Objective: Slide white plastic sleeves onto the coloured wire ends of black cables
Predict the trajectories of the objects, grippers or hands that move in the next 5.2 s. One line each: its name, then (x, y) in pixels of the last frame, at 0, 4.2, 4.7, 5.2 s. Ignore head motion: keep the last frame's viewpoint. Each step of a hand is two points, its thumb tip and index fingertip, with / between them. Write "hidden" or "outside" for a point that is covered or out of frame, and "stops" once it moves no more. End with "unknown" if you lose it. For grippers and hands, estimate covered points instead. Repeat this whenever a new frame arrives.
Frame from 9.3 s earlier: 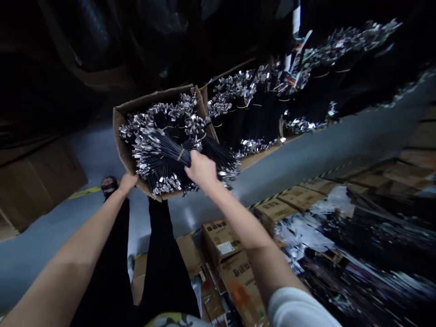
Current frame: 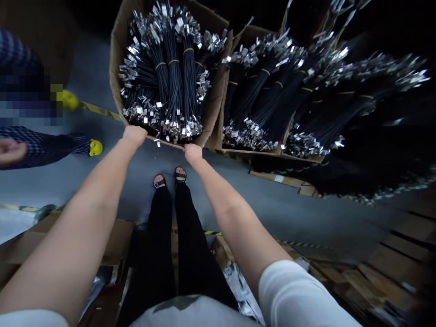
cardboard box of black cable bundles: (170, 77) hidden (179, 176) (197, 164)

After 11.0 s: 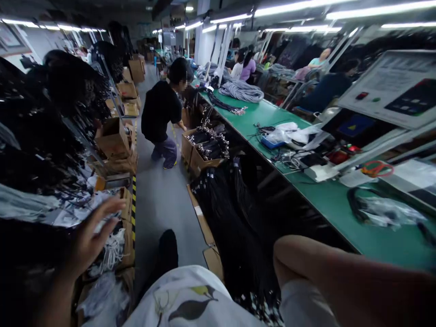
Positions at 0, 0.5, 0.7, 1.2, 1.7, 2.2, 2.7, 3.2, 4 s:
cardboard box of black cable bundles: (198, 142) (198, 142) (198, 142) (198, 142) (198, 142) (198, 142) (188, 142) (194, 146) (197, 151)
left hand: (126, 208)/(129, 196) (166, 151)/(170, 152) (163, 143)/(165, 146) (167, 134)/(167, 138) (183, 137)/(183, 138) (185, 146)/(184, 147) stops

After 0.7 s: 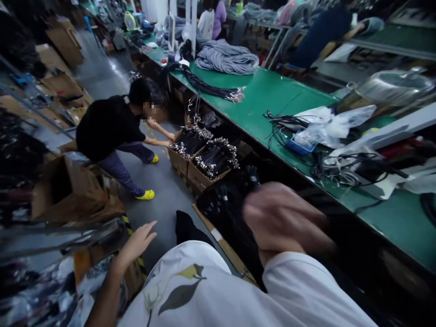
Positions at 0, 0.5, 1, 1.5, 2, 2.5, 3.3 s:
cardboard box of black cable bundles: (187, 148) (187, 148) (187, 148) (187, 148) (176, 151) (185, 155) (190, 159)
left hand: (155, 232)/(157, 222) (150, 176)/(151, 177) (171, 153)/(170, 154) (175, 160)/(173, 161) (179, 162)/(177, 160) (178, 163)/(177, 163) unknown

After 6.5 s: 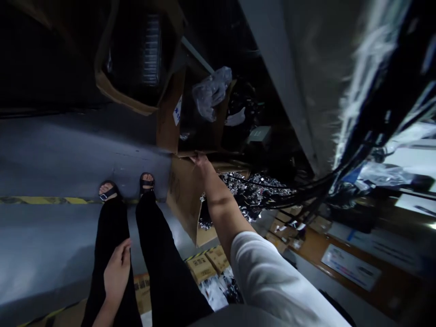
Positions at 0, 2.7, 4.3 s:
left hand: (128, 248)/(131, 240) (191, 129)/(180, 117) outside

